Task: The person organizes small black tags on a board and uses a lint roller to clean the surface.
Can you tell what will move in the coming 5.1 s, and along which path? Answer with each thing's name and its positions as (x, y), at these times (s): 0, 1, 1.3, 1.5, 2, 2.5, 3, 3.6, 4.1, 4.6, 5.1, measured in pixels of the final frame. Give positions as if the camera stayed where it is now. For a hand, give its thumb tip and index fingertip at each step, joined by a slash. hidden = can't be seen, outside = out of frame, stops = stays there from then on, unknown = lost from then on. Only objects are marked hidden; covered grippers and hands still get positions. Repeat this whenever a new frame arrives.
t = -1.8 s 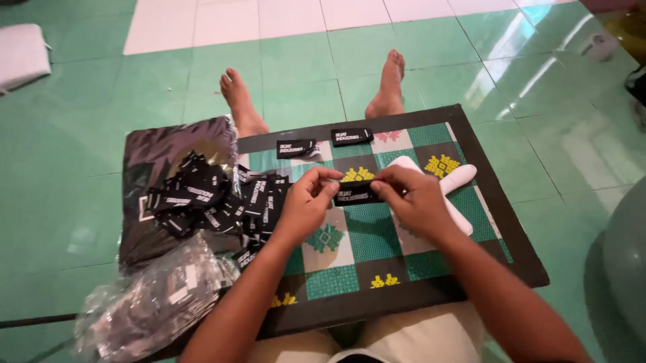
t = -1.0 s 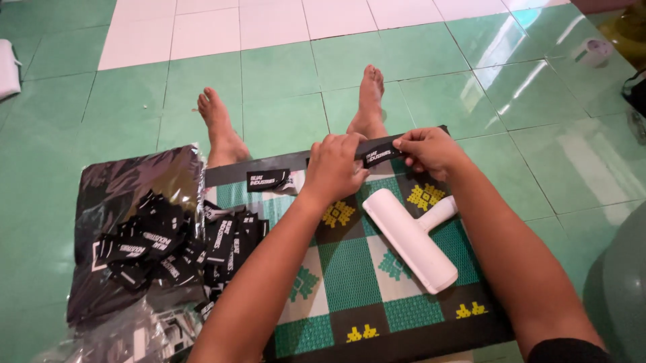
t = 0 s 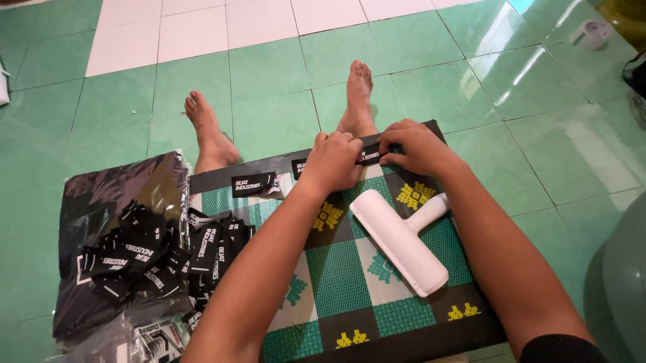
stack of black tags: (371, 155) (374, 156) (374, 156) (376, 157) (377, 157) (375, 156) (368, 158) (371, 158) (367, 161) (355, 171) (304, 227)
left hand: (359, 167)/(353, 158) (359, 170)/(352, 151) (363, 165)/(352, 153) (368, 162)/(364, 154) (367, 160)/(362, 155) (367, 168)/(360, 149) (377, 170)/(361, 149) (365, 166)/(359, 158) (364, 158)/(359, 162) (319, 167)/(315, 148) (233, 213)/(237, 188)
right hand: (380, 164)/(386, 153) (384, 165)/(383, 150) (384, 165)/(384, 150) (384, 164)/(383, 151) (387, 158)/(384, 148) (388, 160)/(387, 146) (386, 158)/(380, 151) (388, 159)/(380, 148) (384, 159)/(380, 149) (389, 155)/(383, 145) (324, 196)/(313, 182)

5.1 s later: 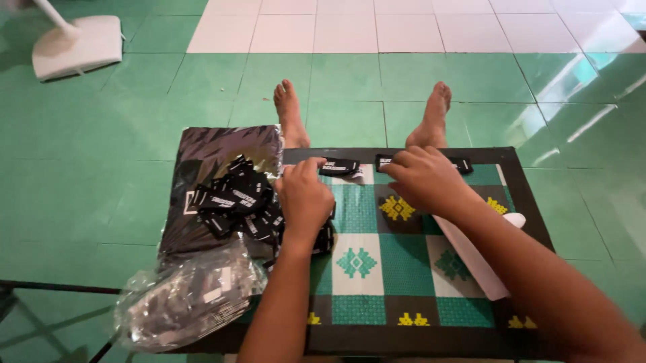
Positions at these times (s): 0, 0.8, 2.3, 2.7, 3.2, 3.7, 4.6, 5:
stack of black tags: (339, 166) (337, 162) (352, 196) (349, 188) (356, 199) stops
left hand: (316, 184)/(323, 164) (325, 186)/(325, 165) (355, 198)/(350, 181) (346, 189)/(337, 179) (343, 202)/(345, 195) (345, 203)/(348, 194) (346, 203)/(349, 196) (343, 197)/(349, 190)
right hand: (391, 186)/(386, 171) (357, 160)/(354, 156) (368, 189)/(370, 180) (359, 204)/(361, 178) (375, 206)/(372, 196) (373, 204)/(369, 192) (372, 205)/(370, 198) (372, 200)/(370, 198)

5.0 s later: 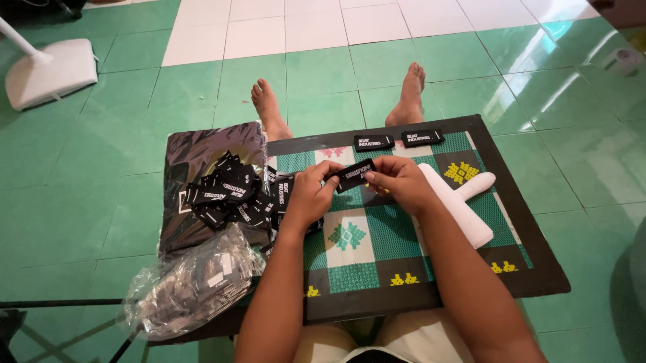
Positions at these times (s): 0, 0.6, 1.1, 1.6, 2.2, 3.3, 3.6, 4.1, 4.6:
left hand: (339, 178)/(344, 171) (357, 180)/(356, 161) (332, 160)/(328, 143) (341, 177)/(343, 170) (343, 187)/(347, 180) (343, 191)/(346, 185) (343, 185)/(343, 181) (343, 181)/(345, 179) (340, 177)/(343, 171)
right hand: (368, 178)/(366, 176) (361, 191)/(364, 170) (352, 184)/(353, 178) (372, 173)/(370, 164) (370, 184)/(365, 176) (365, 189)/(365, 183) (367, 187)/(360, 180) (364, 186)/(360, 178) (360, 182)/(356, 170)

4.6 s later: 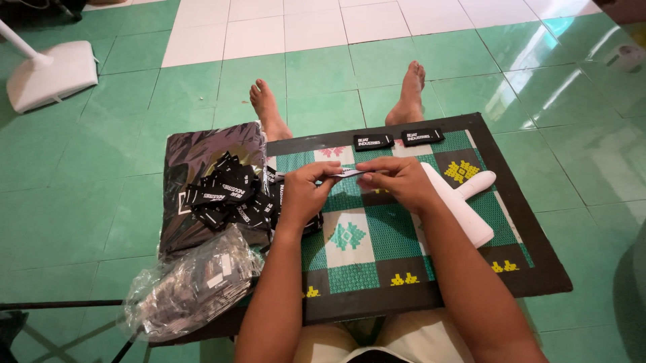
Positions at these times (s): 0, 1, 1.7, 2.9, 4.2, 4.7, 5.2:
right hand: (360, 180)/(356, 168) (369, 180)/(362, 175) (369, 181)/(363, 175) (371, 181)/(361, 174) (370, 172)/(374, 166) (371, 171)/(379, 169) (373, 171)/(380, 167)

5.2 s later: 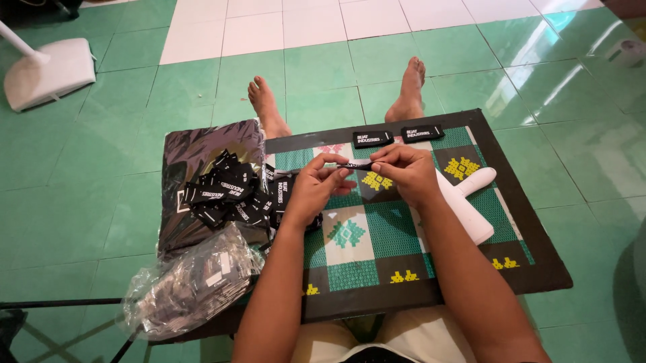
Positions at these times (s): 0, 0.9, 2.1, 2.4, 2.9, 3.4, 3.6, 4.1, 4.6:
left hand: (346, 170)/(347, 161) (342, 165)/(338, 164) (359, 173)/(347, 159) (353, 170)/(346, 164) (351, 167)/(342, 164) (343, 167)/(329, 156) (349, 169)/(340, 152) (347, 171)/(339, 163) (339, 164)/(335, 165)
right hand: (371, 168)/(379, 165) (367, 168)/(370, 162) (364, 169)/(374, 167) (364, 171)/(373, 168) (365, 170)/(375, 163) (368, 169)/(378, 163) (367, 167)/(374, 157) (370, 166)/(377, 156) (362, 175)/(362, 159)

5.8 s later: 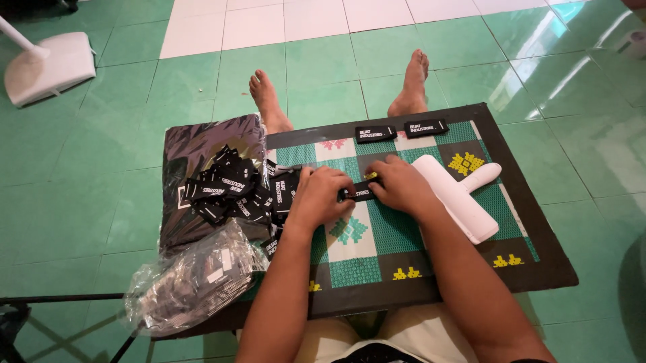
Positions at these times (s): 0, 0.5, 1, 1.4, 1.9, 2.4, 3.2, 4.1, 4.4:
stack of black tags: (358, 192) (356, 193) (358, 193) (359, 191) (356, 191) (356, 191) (349, 191) (332, 190) (323, 188)
single black tag: hidden hidden hidden hidden hidden hidden hidden (360, 182) (360, 202)
left hand: (353, 203)/(349, 197) (350, 200)/(346, 197) (349, 198)/(344, 194) (347, 204)/(341, 196) (351, 202)/(345, 184) (329, 187)/(328, 182) (345, 192)/(339, 178) (336, 182)/(333, 182) (329, 183)/(324, 173)
right hand: (371, 187)/(371, 174) (368, 195)/(367, 190) (376, 196)/(372, 186) (377, 195)/(373, 185) (367, 191)/(369, 180) (361, 203)/(360, 186) (346, 205)/(352, 174) (366, 180)/(365, 181) (373, 185)/(381, 177)

